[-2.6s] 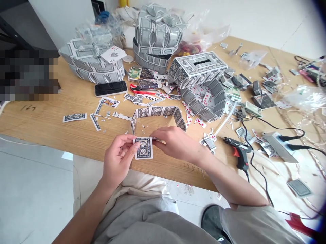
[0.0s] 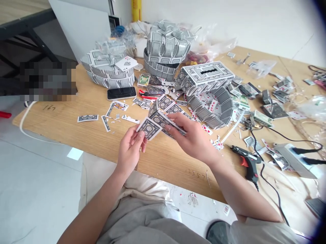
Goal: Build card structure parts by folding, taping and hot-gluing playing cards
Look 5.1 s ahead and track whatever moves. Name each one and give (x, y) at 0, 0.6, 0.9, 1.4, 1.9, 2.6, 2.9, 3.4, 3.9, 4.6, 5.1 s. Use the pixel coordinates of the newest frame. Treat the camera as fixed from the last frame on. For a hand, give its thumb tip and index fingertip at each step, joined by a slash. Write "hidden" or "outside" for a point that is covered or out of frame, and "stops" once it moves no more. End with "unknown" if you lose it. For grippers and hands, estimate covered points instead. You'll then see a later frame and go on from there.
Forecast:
playing card (two of spades): (149, 129) (146, 128) (144, 131) (147, 130) (147, 131) (150, 132) (149, 133) (149, 138) (148, 139) (147, 140) (147, 143)
left hand: (145, 131)/(144, 131) (149, 130)/(149, 123) (143, 134)/(142, 122) (147, 135)/(141, 121) (149, 138)/(143, 121) (151, 139)/(146, 121) (149, 137)/(145, 122) (150, 142)/(148, 127) (145, 141)/(147, 129) (145, 144)/(146, 128) (144, 148)/(147, 129)
right hand: (167, 126)/(164, 121) (163, 129)/(161, 128) (167, 126)/(164, 123) (166, 127)/(163, 124) (166, 127)/(164, 125) (165, 128)/(163, 126) (165, 131)/(165, 133) (164, 136)/(165, 139) (159, 127)/(155, 129) (160, 127)/(156, 130) (158, 128)/(156, 133)

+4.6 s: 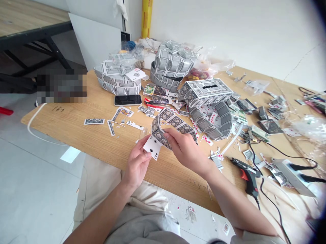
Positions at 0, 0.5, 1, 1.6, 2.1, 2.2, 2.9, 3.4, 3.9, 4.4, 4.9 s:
playing card (two of spades): (152, 147) (151, 150) (149, 150) (154, 156) (155, 161) (156, 159) (157, 157) (161, 157) (160, 156) stops
ring of folded playing cards: (174, 130) (173, 131) (173, 131) (175, 136) (173, 139) (173, 142) (174, 144) stops
left hand: (151, 151)/(152, 136) (149, 155)/(152, 136) (152, 144)/(150, 136) (153, 152)/(157, 145) (150, 164)/(149, 142) (147, 160)/(150, 140) (157, 157)/(159, 157) (155, 157)/(161, 161) (158, 158)/(162, 157) (157, 156)/(160, 160) (157, 156)/(157, 161)
right hand: (165, 135)/(161, 138) (164, 136)/(160, 140) (160, 139)/(159, 143) (156, 144)/(160, 147) (165, 167)/(154, 153) (161, 170)/(155, 157) (162, 160)/(159, 160) (163, 159)/(160, 156) (162, 159)/(159, 158) (162, 159)/(161, 163) (163, 160)/(161, 163)

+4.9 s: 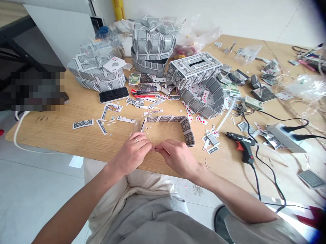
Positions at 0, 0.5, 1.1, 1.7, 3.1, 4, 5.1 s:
playing card (two of spades): (154, 148) (153, 146) (157, 147) (157, 151) (159, 151) (161, 147) (154, 150)
left hand: (151, 146)/(152, 151) (152, 145)/(151, 150) (150, 152)/(156, 151) (150, 158)/(157, 157) (154, 153)/(161, 152) (155, 155)/(165, 150) (150, 151)/(151, 151)
right hand: (159, 148)/(157, 152) (157, 148)/(156, 150) (162, 153)/(160, 146) (166, 152)/(157, 149) (162, 153)/(160, 150) (162, 153)/(160, 148) (161, 153)/(158, 151)

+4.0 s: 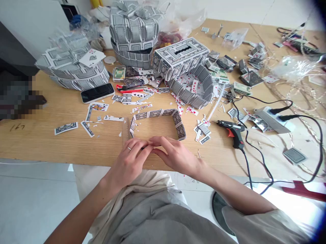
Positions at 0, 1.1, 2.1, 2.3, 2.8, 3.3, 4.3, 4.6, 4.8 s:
playing card (two of spades): (151, 144) (144, 147) (147, 148) (147, 148) (144, 147) stops
left hand: (146, 152)/(155, 146) (140, 149)/(141, 149) (142, 147)/(144, 150) (141, 146)/(142, 151) (141, 149)/(138, 150) (137, 150)/(139, 149) (137, 150)/(139, 149) (134, 150)/(139, 149) (135, 148)/(140, 148)
right hand: (153, 149)/(150, 145) (152, 150)/(148, 149) (149, 150)/(148, 150) (149, 150)/(147, 149) (148, 150)/(147, 149) (148, 150)/(142, 150) (144, 152)/(140, 150) stops

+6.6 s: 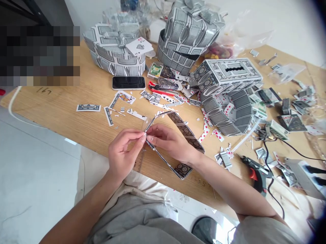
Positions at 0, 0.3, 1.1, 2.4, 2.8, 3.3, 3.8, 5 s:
playing card (two of spades): (148, 140) (149, 139) (147, 138) hidden hidden hidden hidden (159, 134)
ring of folded playing cards: (174, 142) (175, 143) (176, 144) (190, 132) (191, 132) (191, 133) (191, 132) (185, 148)
left hand: (144, 139)/(144, 136) (144, 138)/(146, 137) (145, 138)/(145, 139) (154, 136)/(155, 135) (153, 137)/(154, 139) (156, 137)/(157, 139) (154, 138)/(156, 138) (160, 143)/(159, 124)
right hand: (145, 139)/(146, 136) (146, 139)/(146, 135) (146, 141)/(147, 133) (159, 132)/(161, 117) (157, 134)/(161, 118) (157, 133)/(161, 118) (159, 132)/(160, 122) (165, 124)/(154, 132)

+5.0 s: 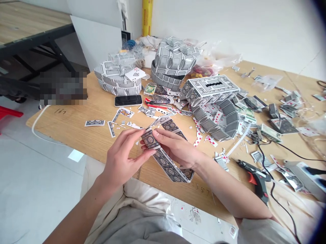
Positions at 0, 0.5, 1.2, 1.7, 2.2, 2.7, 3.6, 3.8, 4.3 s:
ring of folded playing cards: (171, 149) (176, 156) stops
left hand: (152, 147)/(148, 131) (151, 149)/(147, 135) (149, 147)/(150, 136) (149, 147)/(149, 138) (149, 147)/(149, 138) (149, 145)/(148, 134) (147, 144)/(150, 140) (147, 144)/(149, 135) (148, 144)/(151, 137)
right hand: (152, 131)/(146, 138) (152, 139)/(150, 143) (151, 141)/(152, 144) (152, 143)/(155, 145) (151, 145)/(155, 144) (151, 141)/(155, 141) (149, 145)/(156, 145) stops

